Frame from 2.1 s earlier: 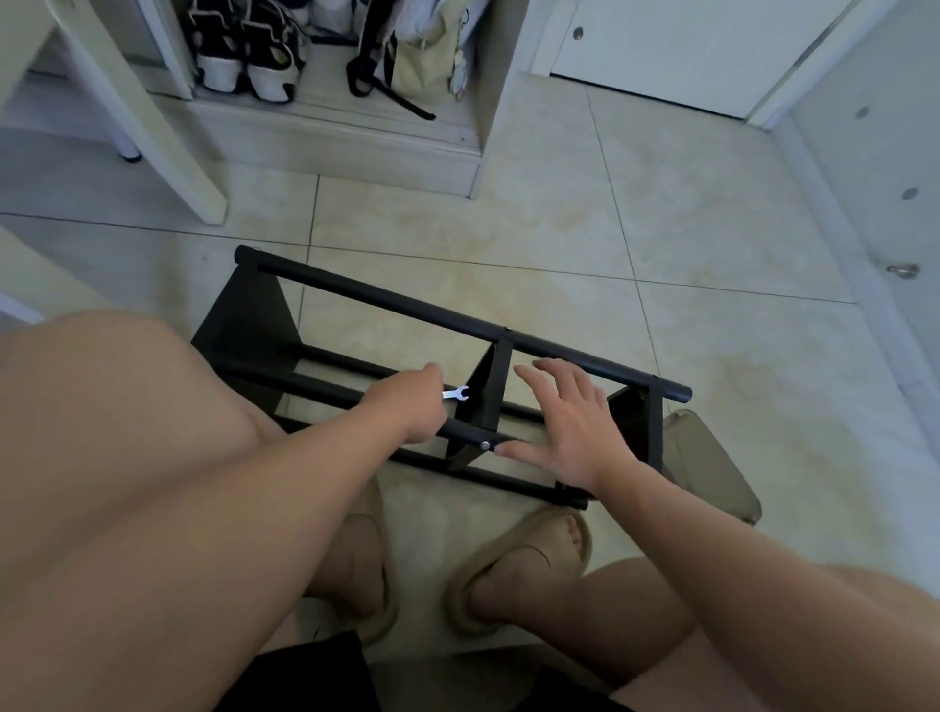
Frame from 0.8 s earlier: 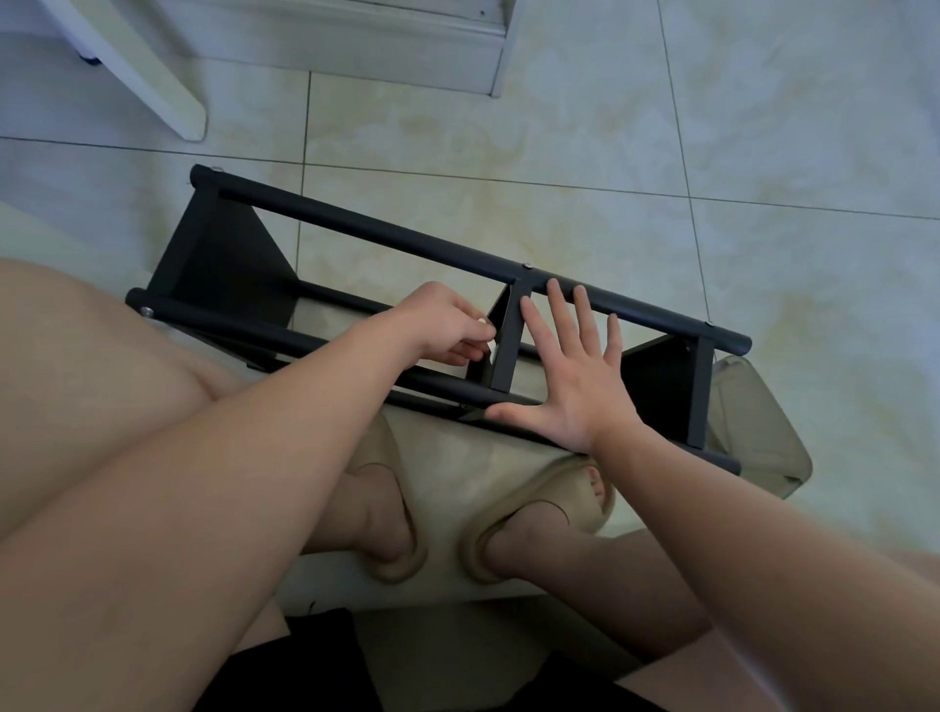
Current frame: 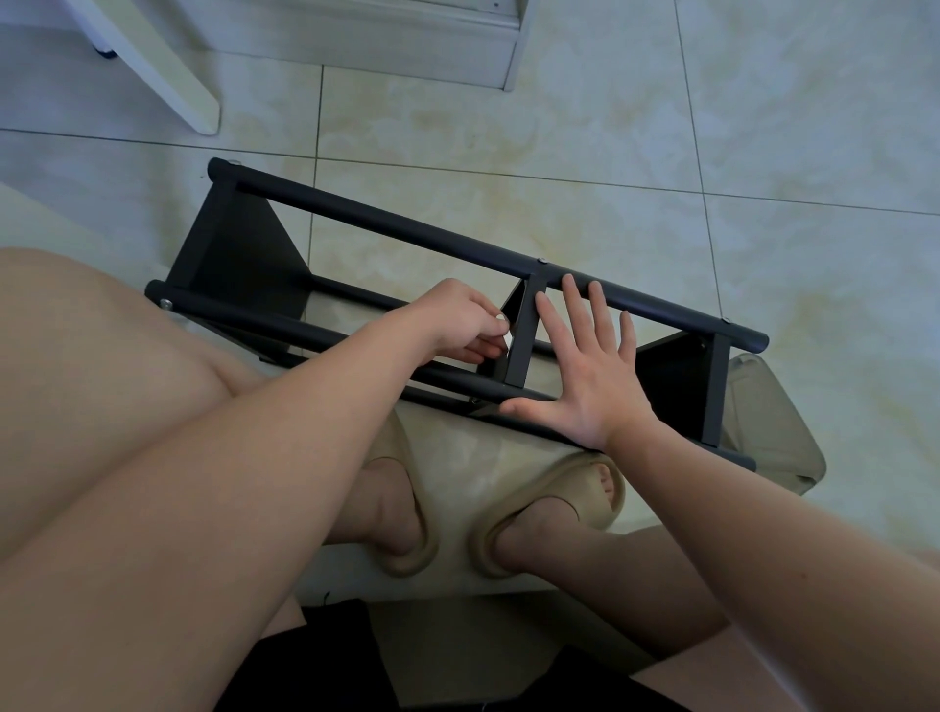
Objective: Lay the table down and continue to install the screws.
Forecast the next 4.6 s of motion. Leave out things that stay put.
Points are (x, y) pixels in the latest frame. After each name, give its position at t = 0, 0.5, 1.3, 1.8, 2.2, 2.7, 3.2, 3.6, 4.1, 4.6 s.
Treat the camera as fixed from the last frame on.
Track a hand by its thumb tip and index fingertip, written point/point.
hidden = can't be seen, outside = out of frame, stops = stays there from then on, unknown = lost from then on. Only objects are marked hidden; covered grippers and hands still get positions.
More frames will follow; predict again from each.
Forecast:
small silver wrench: (505, 330) (502, 342) (498, 348) (494, 357) (493, 367) (491, 350) (506, 333) stops
left hand: (505, 322)/(504, 326) (502, 333)/(501, 338) (489, 336)/(497, 348) (482, 352)/(491, 364) (480, 364)/(487, 371) (478, 344)/(483, 354) (510, 315)/(503, 330) (513, 316)/(514, 324) (502, 314)/(509, 312) (500, 324)/(504, 327)

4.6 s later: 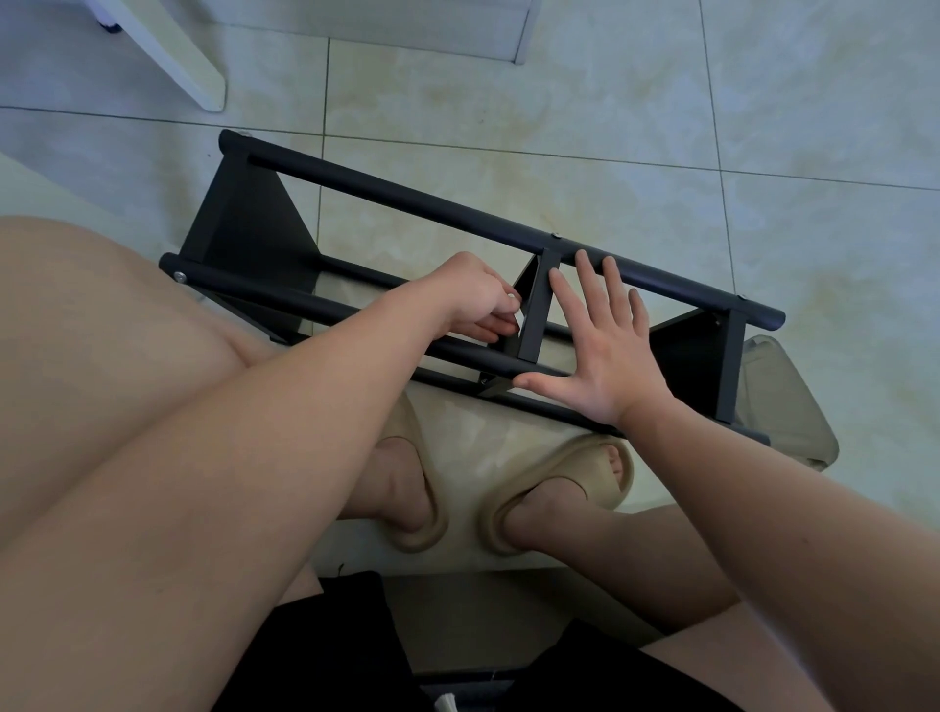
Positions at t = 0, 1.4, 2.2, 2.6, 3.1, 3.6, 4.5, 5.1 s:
small silver wrench: (517, 311) (506, 336) (499, 339) (518, 311) (522, 305) (518, 312) (512, 325) (505, 337)
left hand: (512, 303)/(515, 306) (494, 328)/(499, 340) (491, 325)/(511, 336) (516, 303)/(521, 305) (523, 291)/(520, 290) (517, 301)/(518, 307) (503, 311)/(513, 322) (492, 331)/(499, 348)

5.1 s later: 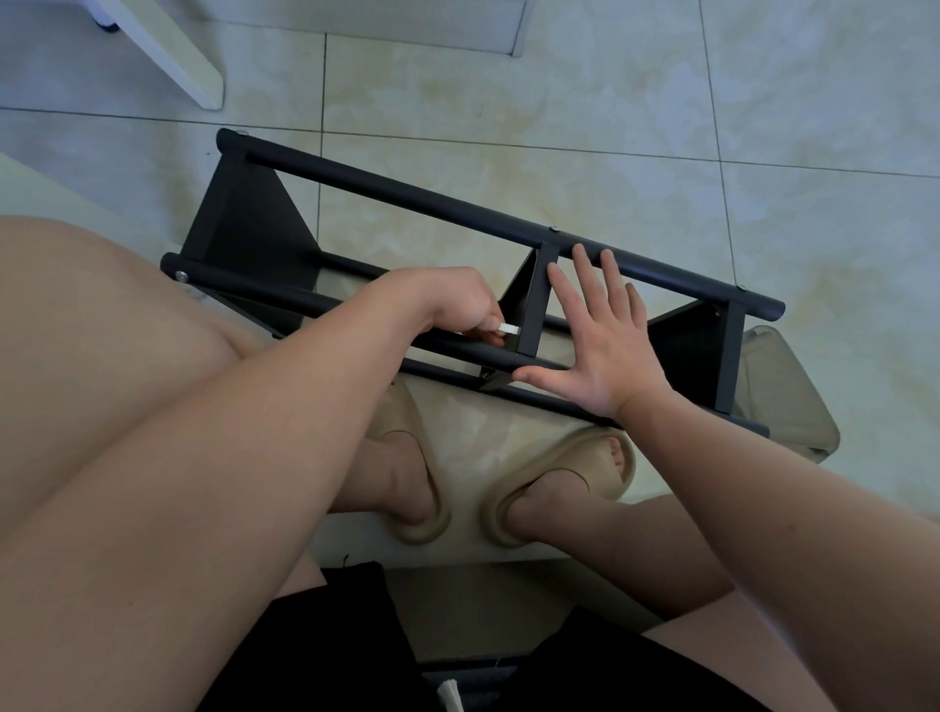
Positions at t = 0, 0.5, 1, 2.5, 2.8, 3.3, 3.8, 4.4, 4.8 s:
black three-tier table: (479, 294) (481, 292) (492, 299) (475, 253) (482, 246) (480, 241) stops
small silver wrench: (505, 329) (499, 324) (527, 211) (478, 299) (480, 271) (462, 281) (481, 318) (488, 304) (490, 298)
left hand: (492, 323)/(499, 341) (466, 314)/(460, 328) (500, 199)/(495, 210) (460, 298)/(454, 304) (465, 249)/(460, 259) (457, 268)/(457, 275) (473, 320)/(473, 314) (491, 297)/(488, 300) (493, 298)/(493, 300)
right hand: (512, 368)/(553, 265) (516, 366)/(554, 259) (600, 264)/(598, 245) (544, 359)/(554, 343) (513, 338)/(529, 274) (483, 336)/(509, 269) stops

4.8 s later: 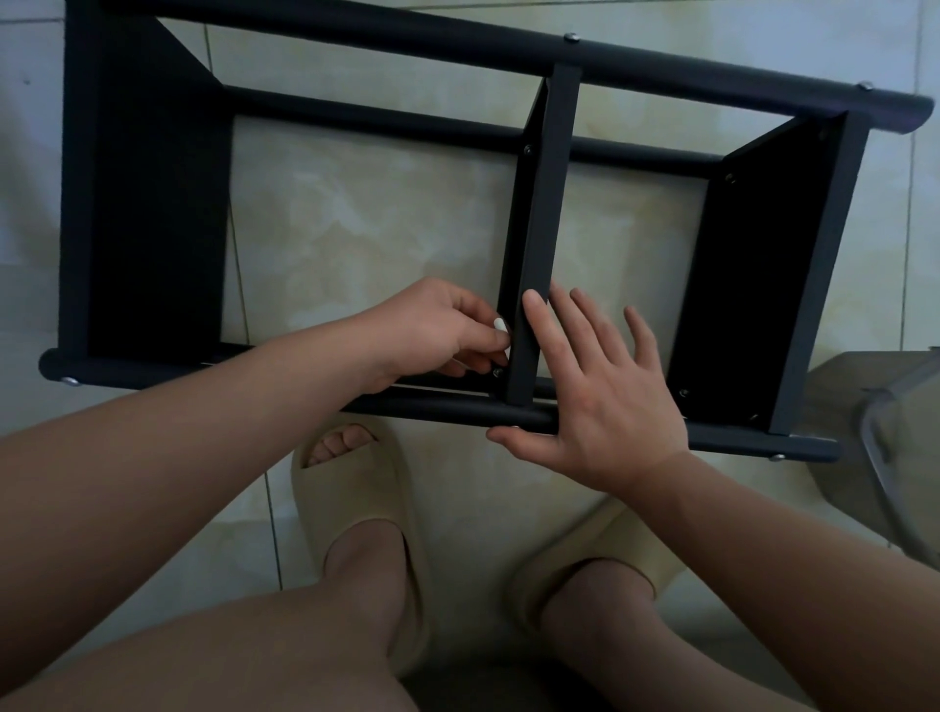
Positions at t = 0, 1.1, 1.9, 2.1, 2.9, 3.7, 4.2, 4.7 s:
small silver wrench: (502, 338) (500, 337) (493, 364) (492, 371) (500, 361) (499, 340) stops
left hand: (508, 338)/(508, 343) (502, 336)/(507, 354) (483, 359)/(490, 370) (482, 368)/(486, 380) (502, 349)/(506, 355) (508, 339)/(508, 347) stops

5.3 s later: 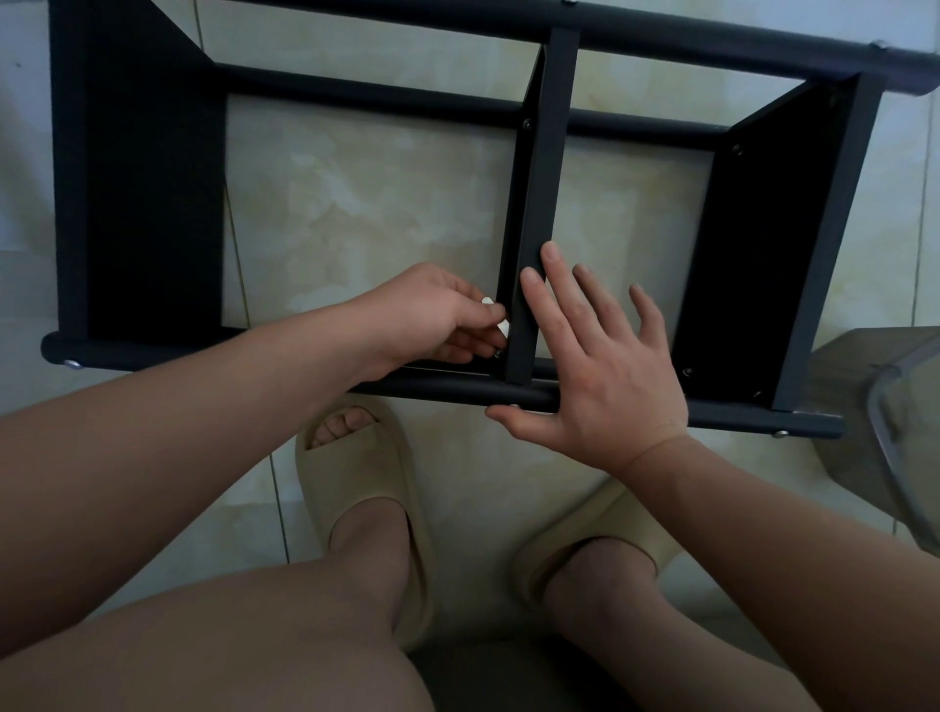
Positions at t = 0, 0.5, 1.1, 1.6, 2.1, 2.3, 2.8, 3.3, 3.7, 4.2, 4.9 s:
small silver wrench: (498, 317) (495, 338) (485, 355) (502, 317) (500, 308) (498, 305) (497, 318) (498, 316) (494, 329) (489, 350) (482, 346)
left hand: (504, 312)/(504, 327) (487, 331)/(492, 344) (481, 358)/(487, 353) (502, 311)/(507, 315) (507, 303)/(509, 310) (501, 300)/(508, 306) (499, 316)/(502, 317) (506, 314)/(505, 327) (493, 320)/(498, 335) (477, 350)/(485, 362) (484, 348)/(496, 345)

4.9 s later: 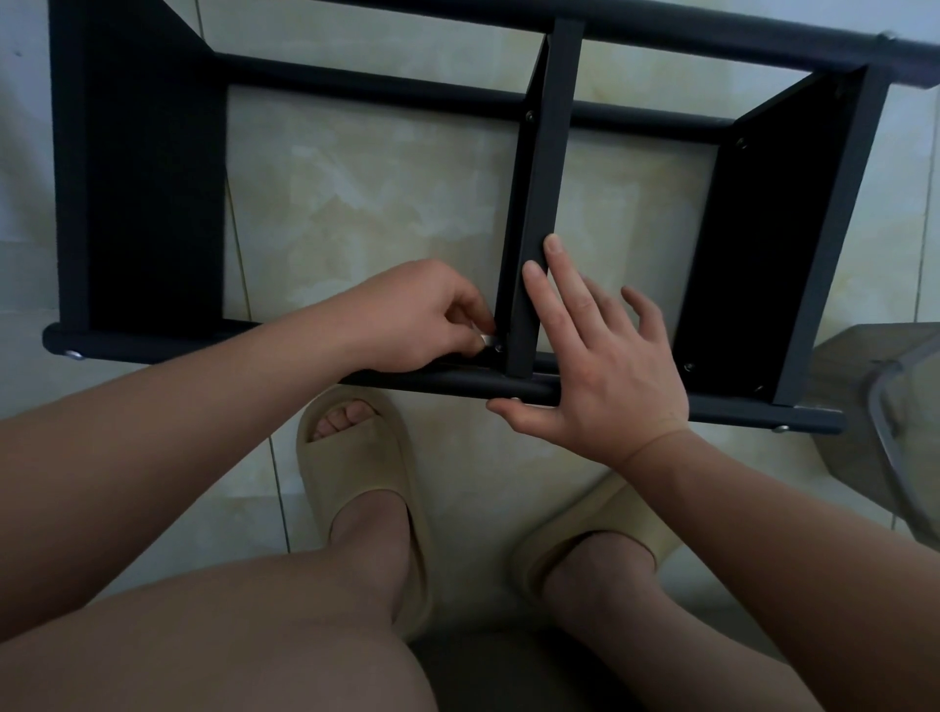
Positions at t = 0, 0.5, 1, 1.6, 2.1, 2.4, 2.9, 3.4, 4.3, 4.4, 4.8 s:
black three-tier table: (468, 203) (469, 202) (469, 202) (468, 202) (468, 202) (468, 201) (469, 202) (469, 202) (485, 217) stops
small silver wrench: (483, 339) (500, 305) (503, 302) (505, 287) (497, 316) (497, 326) (493, 336) (493, 351) (839, 284) outside outside
left hand: (485, 341)/(497, 338) (506, 308)/(505, 319) (504, 293)/(506, 312) (510, 281)/(511, 299) (491, 312)/(504, 327) (488, 318)/(503, 331) (481, 332)/(492, 340) (480, 357)/(486, 363) (781, 261)/(791, 276) (898, 277)/(883, 298) outside
right hand: (493, 393)/(540, 264) (492, 393)/(539, 263) (493, 391)/(540, 264) (493, 391)/(537, 263) (495, 389)/(539, 263) (494, 389)/(538, 263) (494, 390)/(538, 264) (496, 390)/(539, 263) (866, 389)/outside outside outside

